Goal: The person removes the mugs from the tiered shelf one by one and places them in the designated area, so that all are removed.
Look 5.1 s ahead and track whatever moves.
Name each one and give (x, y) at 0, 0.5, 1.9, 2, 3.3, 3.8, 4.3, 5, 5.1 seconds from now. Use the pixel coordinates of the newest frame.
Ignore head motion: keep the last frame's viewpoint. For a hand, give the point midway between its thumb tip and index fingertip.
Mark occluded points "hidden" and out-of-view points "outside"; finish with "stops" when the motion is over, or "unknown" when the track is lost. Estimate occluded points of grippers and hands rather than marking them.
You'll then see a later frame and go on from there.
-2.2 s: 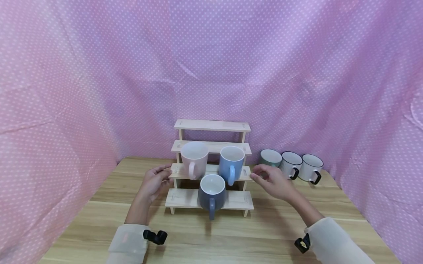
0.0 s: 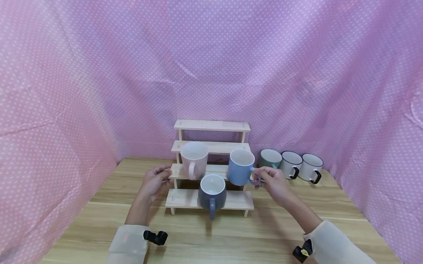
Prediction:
light blue mug: (241, 166) (257, 163) (323, 179) (322, 181) (323, 187) stops
right hand: (254, 175) (273, 174) (339, 194) (340, 194) (340, 206) (341, 209) (348, 201) (312, 179) (305, 177)

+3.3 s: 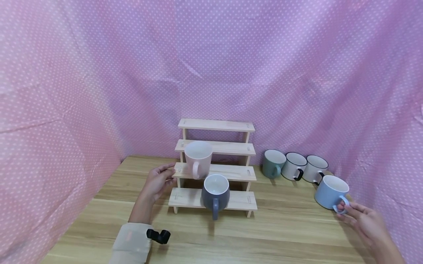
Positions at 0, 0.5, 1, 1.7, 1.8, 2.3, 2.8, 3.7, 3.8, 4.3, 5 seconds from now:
right hand: (344, 210) (345, 212) (353, 204) (317, 181) (310, 179) (274, 173) (246, 171) (208, 175) (203, 177) (193, 180) (192, 176)

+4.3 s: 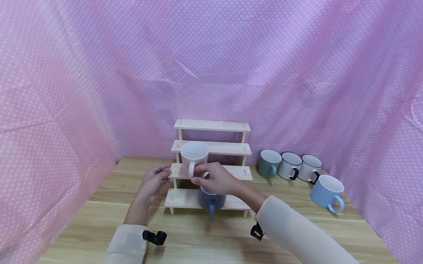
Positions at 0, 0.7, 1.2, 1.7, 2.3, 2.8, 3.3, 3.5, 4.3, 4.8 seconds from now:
pale pink mug: (194, 158) (194, 159) (194, 159) (192, 160) (190, 157) (203, 149) (224, 139) (233, 138) (282, 142) (303, 155)
right hand: (189, 181) (188, 177) (194, 166) (196, 167) (201, 164) (215, 155) (236, 149) (246, 147) (295, 152) (312, 166)

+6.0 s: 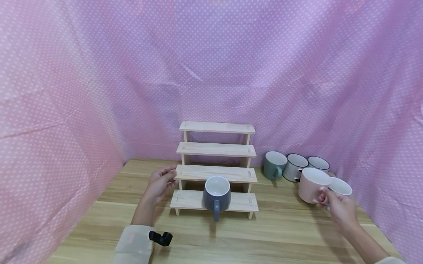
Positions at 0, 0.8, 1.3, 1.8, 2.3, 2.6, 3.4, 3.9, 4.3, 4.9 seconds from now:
right hand: (322, 193) (319, 197) (319, 198) (326, 198) (317, 189) (301, 190) (260, 198) (238, 206) (225, 216) (218, 220)

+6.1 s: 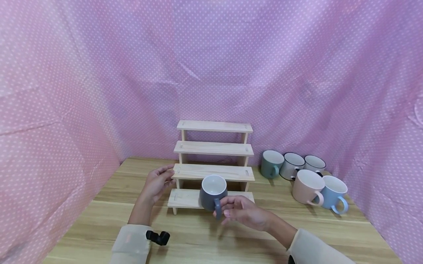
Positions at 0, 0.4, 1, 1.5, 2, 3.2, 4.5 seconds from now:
dark gray mug: (213, 193) (216, 193) (218, 194) (223, 196) (234, 191) (279, 179) (283, 189)
right hand: (220, 214) (226, 208) (230, 204) (237, 205) (249, 200) (298, 193) (289, 195)

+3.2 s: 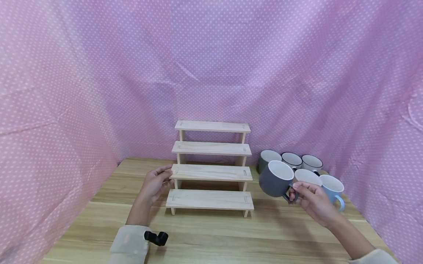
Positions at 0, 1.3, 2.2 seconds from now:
dark gray mug: (276, 178) (281, 188) (280, 188)
right hand: (295, 192) (287, 195) (284, 199)

